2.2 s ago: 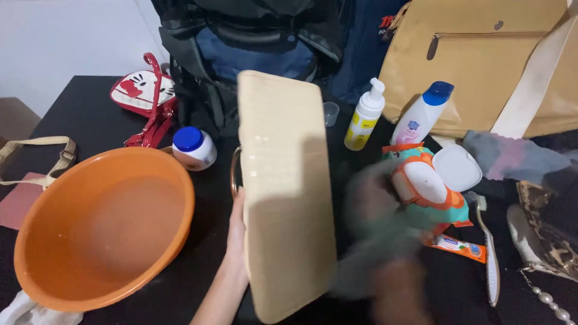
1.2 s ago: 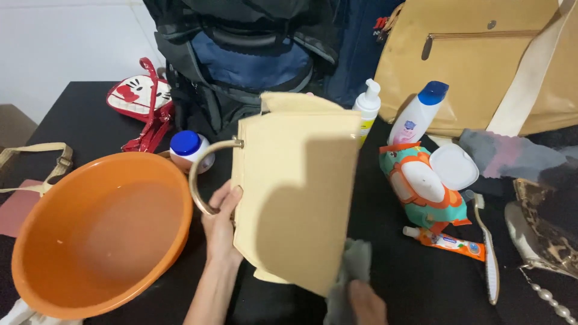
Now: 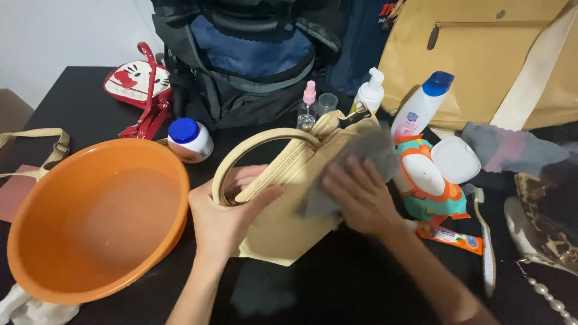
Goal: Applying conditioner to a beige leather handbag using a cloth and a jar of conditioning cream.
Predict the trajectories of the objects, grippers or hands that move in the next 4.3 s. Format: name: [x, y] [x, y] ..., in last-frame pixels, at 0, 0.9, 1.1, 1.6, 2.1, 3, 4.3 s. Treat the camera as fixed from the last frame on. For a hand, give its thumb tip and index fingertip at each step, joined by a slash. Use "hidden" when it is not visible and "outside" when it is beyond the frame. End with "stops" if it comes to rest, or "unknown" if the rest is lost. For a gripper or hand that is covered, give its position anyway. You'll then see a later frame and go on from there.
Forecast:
beige handbag with gold ring handles: [298, 190] [305, 236] [308, 233] [283, 229] [280, 227] [298, 190] [300, 186]
green and gray cloth: [350, 172] [504, 172] [455, 169] [368, 211] [315, 231] [358, 198] [353, 242]
left hand: [284, 190]/[265, 165] [293, 179]/[296, 165] [266, 168]/[277, 159] [247, 178]/[256, 152] [259, 234]/[254, 199] [354, 296]/[331, 241] [283, 209]/[284, 197]
right hand: [330, 210]/[313, 188] [538, 178]/[521, 171] [482, 170]/[467, 165] [395, 209]/[385, 201] [293, 266]/[291, 244] [353, 220]/[342, 223] [363, 244]/[360, 243]

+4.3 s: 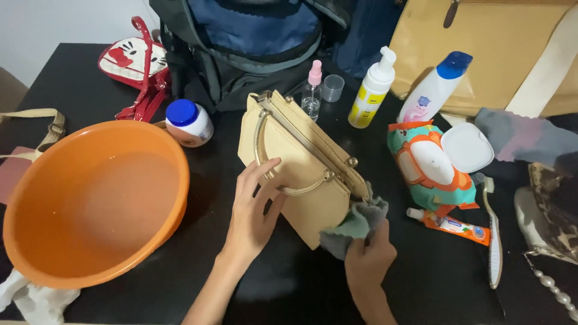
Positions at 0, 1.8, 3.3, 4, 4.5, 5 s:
beige handbag with gold ring handles: [303, 170] [318, 174] [320, 175] [316, 169] [316, 164] [308, 161]
green and gray cloth: [356, 227] [446, 146] [246, 209] [233, 182] [234, 198] [241, 220]
left hand: [285, 193]/[287, 181] [269, 232]/[260, 210] [245, 193]/[240, 183] [229, 163]/[236, 172] [230, 192]/[232, 180] [225, 212]/[234, 198]
right hand: [366, 230]/[363, 230] [435, 170]/[428, 160] [367, 207]/[390, 181] [356, 202]/[385, 163] [357, 203]/[382, 172] [344, 170]/[353, 144]

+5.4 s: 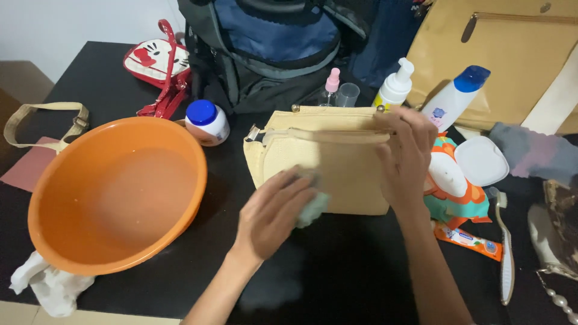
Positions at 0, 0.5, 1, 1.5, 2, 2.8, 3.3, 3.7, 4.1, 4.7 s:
beige handbag with gold ring handles: [323, 162] [321, 167] [322, 168] [319, 168] [321, 169] [320, 166] [324, 170] [321, 181] [322, 183] [325, 193]
green and gray cloth: [309, 200] [352, 221] [336, 206] [349, 161] [349, 172] [363, 184] [310, 221] [291, 229] [290, 231] [285, 228]
left hand: [298, 200]/[312, 188] [353, 209]/[366, 199] [325, 210]/[339, 201] [353, 176]/[366, 165] [347, 190]/[362, 176] [363, 192]/[375, 183] [310, 232]/[325, 222] [286, 230]/[298, 222] [281, 229]/[298, 222] [270, 231]/[292, 220]
right hand: [377, 150]/[378, 117] [386, 134]/[384, 118] [386, 137]/[383, 124] [386, 133]/[384, 128] [394, 137]/[384, 128] [389, 135]/[385, 128] [385, 158]/[383, 122] [355, 207]/[376, 132] [344, 197]/[372, 138] [358, 165]/[355, 158]

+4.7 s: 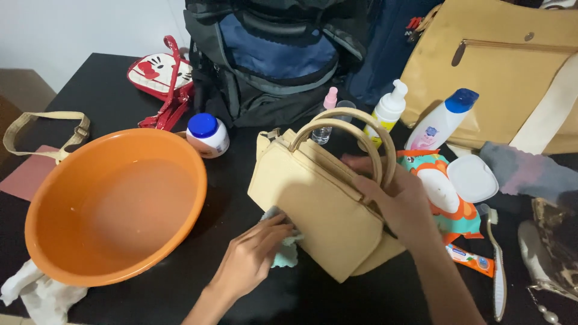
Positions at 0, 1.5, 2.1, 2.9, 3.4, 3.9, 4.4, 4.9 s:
beige handbag with gold ring handles: [323, 206] [320, 229] [320, 223] [319, 231] [320, 230] [315, 227] [318, 227] [312, 223]
green and gray cloth: [284, 239] [340, 169] [354, 154] [295, 182] [286, 189] [330, 186] [327, 190] [343, 251]
left hand: [269, 242]/[291, 232] [322, 152]/[327, 153] [266, 160]/[277, 153] [252, 167]/[262, 146] [242, 165]/[261, 147] [247, 162]/[268, 157] [249, 165]/[265, 170] [247, 166]/[264, 171]
right hand: [355, 179]/[353, 172] [363, 175]/[365, 171] [362, 179]/[354, 175] [278, 191]/[266, 169] [273, 199]/[255, 179] [305, 202]/[297, 174] [314, 208]/[302, 178] [347, 274]/[324, 247]

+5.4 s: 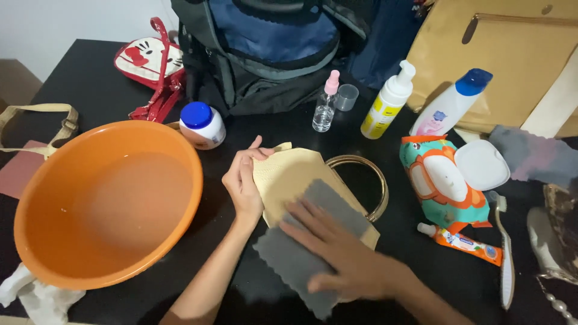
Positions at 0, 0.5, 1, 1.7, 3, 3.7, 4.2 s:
beige handbag with gold ring handles: [312, 212] [321, 225] [315, 221] [315, 224] stops
green and gray cloth: [309, 246] [300, 239] [307, 256] [349, 225] [311, 183] [317, 206] [310, 217]
right hand: [307, 278]/[280, 222] [271, 193]/[262, 151] [304, 206]/[299, 174] [387, 195]/[382, 189] [298, 191]/[289, 158] [326, 233]/[289, 174] [293, 240]/[273, 181]

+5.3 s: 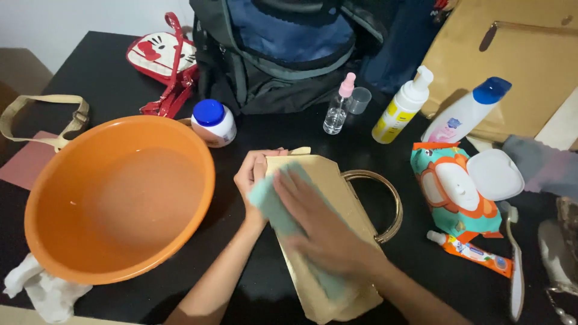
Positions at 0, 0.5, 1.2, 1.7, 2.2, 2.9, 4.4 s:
beige handbag with gold ring handles: [323, 237] [321, 234] [321, 238] [340, 210] [334, 216] [336, 213] [356, 207]
green and gray cloth: [298, 226] [331, 233] [322, 247] [322, 257] [328, 232] [313, 246] [219, 239]
left hand: [265, 158]/[276, 159] [262, 158]/[271, 168] [262, 159]/[272, 169] [276, 145]/[291, 139] [310, 227]/[287, 191] [301, 243]/[307, 220] [213, 256]/[215, 278]
right hand: [286, 239]/[277, 182] [311, 254]/[308, 194] [306, 270]/[299, 203] [333, 250]/[306, 190] [351, 184]/[335, 157] [342, 183]/[332, 159] [411, 307]/[419, 294]

